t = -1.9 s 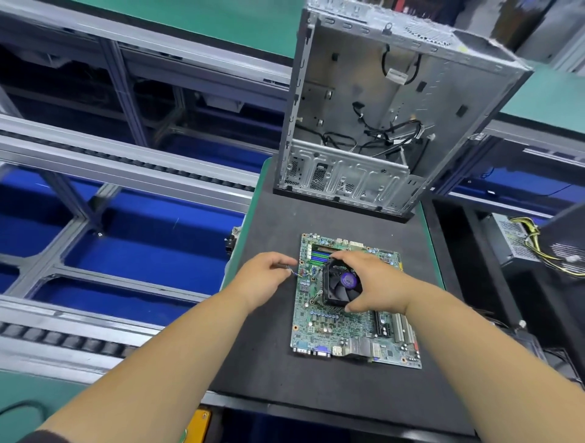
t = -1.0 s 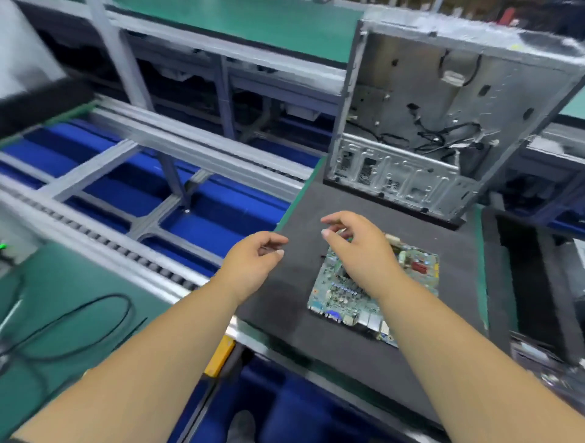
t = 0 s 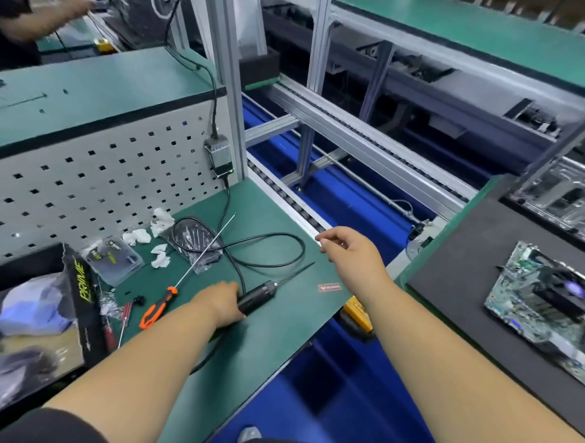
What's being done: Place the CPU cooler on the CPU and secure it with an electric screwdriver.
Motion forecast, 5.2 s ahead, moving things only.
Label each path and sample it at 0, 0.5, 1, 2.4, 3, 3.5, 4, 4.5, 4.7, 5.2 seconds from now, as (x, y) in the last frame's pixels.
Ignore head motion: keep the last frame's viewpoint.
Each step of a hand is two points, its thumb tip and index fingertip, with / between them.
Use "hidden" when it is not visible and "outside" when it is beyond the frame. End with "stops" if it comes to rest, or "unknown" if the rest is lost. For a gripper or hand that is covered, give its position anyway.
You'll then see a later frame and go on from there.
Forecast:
black corded electric screwdriver: (253, 298) (257, 279) (354, 211) outside outside outside outside outside outside outside
left hand: (244, 316)/(237, 296) (247, 294)/(247, 277) (343, 214)/(364, 195) (344, 278)/(331, 264) (317, 270)/(306, 271) (471, 218)/(482, 212) outside outside outside outside
right hand: (324, 239)/(316, 239) (284, 276)/(282, 253) (357, 226)/(355, 209) outside outside outside outside outside outside outside

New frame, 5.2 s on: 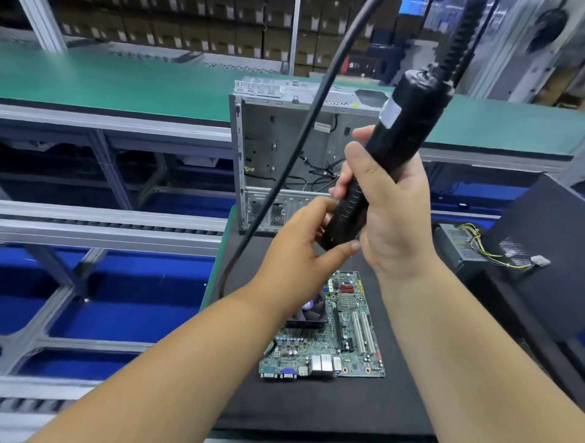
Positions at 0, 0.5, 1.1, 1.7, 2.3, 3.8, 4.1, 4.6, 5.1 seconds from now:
black corded electric screwdriver: (388, 155) (411, 185) (401, 192) (384, 199) (375, 198) (360, 196) (363, 196) (368, 195) (345, 191)
left hand: (360, 241)/(349, 214) (291, 275)/(281, 257) (317, 328)/(319, 277) (317, 328)/(319, 277) (316, 328)/(318, 277) (317, 327)/(316, 282) (317, 328)/(316, 283) (317, 327)/(318, 280) (286, 336)/(290, 273)
right hand: (347, 148)/(353, 141) (381, 174)/(389, 172) (374, 183)/(378, 185) (360, 191)/(365, 192) (351, 191)/(357, 190) (337, 193)/(340, 187) (342, 193)/(345, 189) (346, 194)/(348, 190) (318, 189)/(320, 184)

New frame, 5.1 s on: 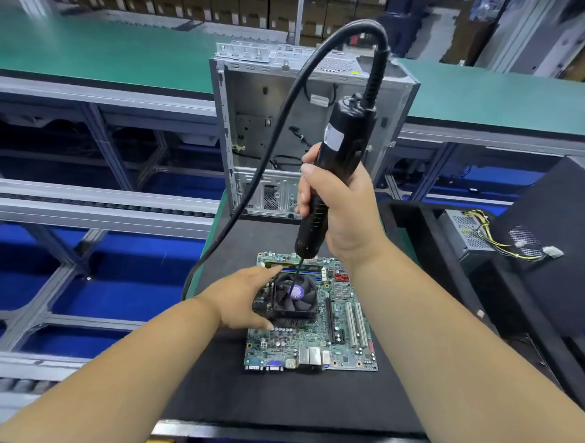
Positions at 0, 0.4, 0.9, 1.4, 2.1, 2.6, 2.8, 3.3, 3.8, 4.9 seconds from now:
black corded electric screwdriver: (334, 174) (299, 187) (292, 190) (287, 191) (289, 192) (271, 196) (277, 195) (266, 198) (273, 198) (273, 201)
left hand: (273, 327)/(280, 262) (287, 317)/(286, 266) (275, 319)/(283, 266) (245, 302)/(248, 257) (287, 310)/(282, 269) (284, 311)/(276, 269) (284, 311)/(277, 269) (284, 309)/(274, 269) (284, 309)/(276, 269) (285, 315)/(273, 269)
right hand: (302, 170)/(306, 164) (269, 183)/(271, 178) (261, 189)/(265, 182) (256, 189)/(261, 182) (259, 194)/(261, 186) (240, 200)/(247, 193) (243, 197)/(256, 201) (235, 201)/(240, 191) (241, 202)/(245, 196) (240, 206)/(238, 186)

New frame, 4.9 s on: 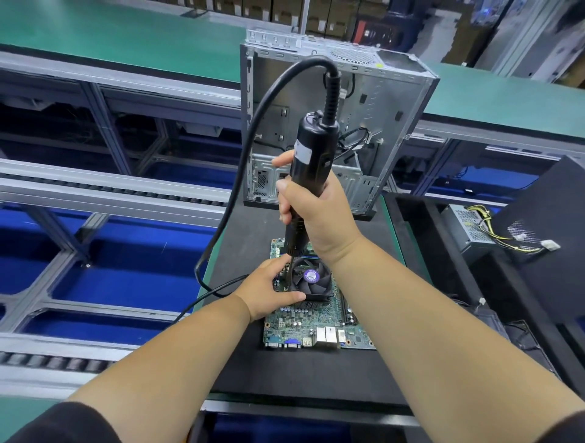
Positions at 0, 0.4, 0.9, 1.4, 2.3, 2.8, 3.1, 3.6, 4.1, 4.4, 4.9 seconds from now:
black corded electric screwdriver: (308, 181) (311, 179) (325, 162) (337, 157) (336, 163) (329, 172) (323, 171) (307, 172) (297, 175) (298, 172) (297, 177)
left hand: (302, 296)/(289, 253) (287, 295)/(284, 282) (285, 288)/(281, 286) (284, 285)/(283, 284) (304, 309)/(291, 246) (304, 290)/(307, 256) (303, 290)/(298, 251) (302, 292)/(289, 253) (302, 292)/(288, 253) (302, 291)/(292, 250) (301, 292)/(291, 256)
right hand: (279, 184)/(275, 166) (280, 179)/(274, 159) (293, 161)/(290, 139) (305, 155)/(302, 135) (307, 159)/(303, 143) (300, 171)/(294, 156) (292, 175)/(288, 158) (279, 177)/(272, 164) (270, 181)/(272, 178) (272, 175)/(272, 172) (270, 182)/(275, 183)

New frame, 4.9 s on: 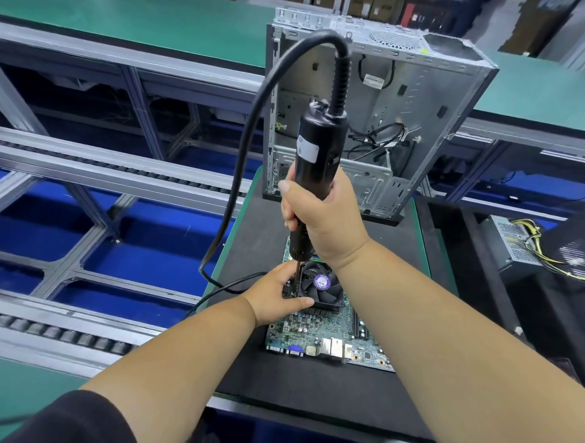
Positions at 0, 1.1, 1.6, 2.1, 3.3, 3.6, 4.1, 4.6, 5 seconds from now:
black corded electric screwdriver: (313, 178) (347, 163) (428, 172) (430, 198) (417, 197) (418, 201) (414, 199) (400, 166) (375, 156)
left hand: (311, 299)/(304, 258) (314, 298)/(311, 253) (330, 307)/(323, 246) (343, 305)/(344, 258) (343, 307)/(342, 262) (344, 308)/(336, 272) (344, 310)/(339, 269) (318, 304)/(322, 243) (294, 305)/(296, 252)
right hand: (281, 183)/(288, 183) (310, 165)/(302, 142) (387, 167)/(388, 146) (395, 189)/(397, 170) (383, 193)/(388, 194) (383, 199)/(387, 194) (379, 198)/(381, 184) (359, 168)/(365, 155) (334, 156)/(340, 143)

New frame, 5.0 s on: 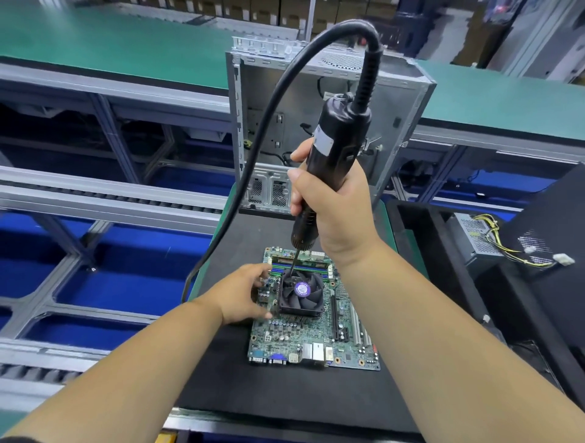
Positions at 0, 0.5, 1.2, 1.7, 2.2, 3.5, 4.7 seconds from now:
black corded electric screwdriver: (326, 170) (313, 166) (313, 171) (309, 172) (307, 173) (290, 169) (282, 168)
left hand: (274, 316)/(273, 264) (274, 302)/(275, 267) (269, 276)/(270, 278) (267, 266)/(270, 264) (266, 266)/(273, 269) (290, 293)/(295, 266) (289, 290)/(295, 265)
right hand: (290, 173)/(295, 161) (279, 168)/(282, 158) (283, 170)/(289, 161) (280, 172)/(283, 164) (277, 174)/(281, 166) (262, 172)/(264, 166) (256, 171)/(257, 164)

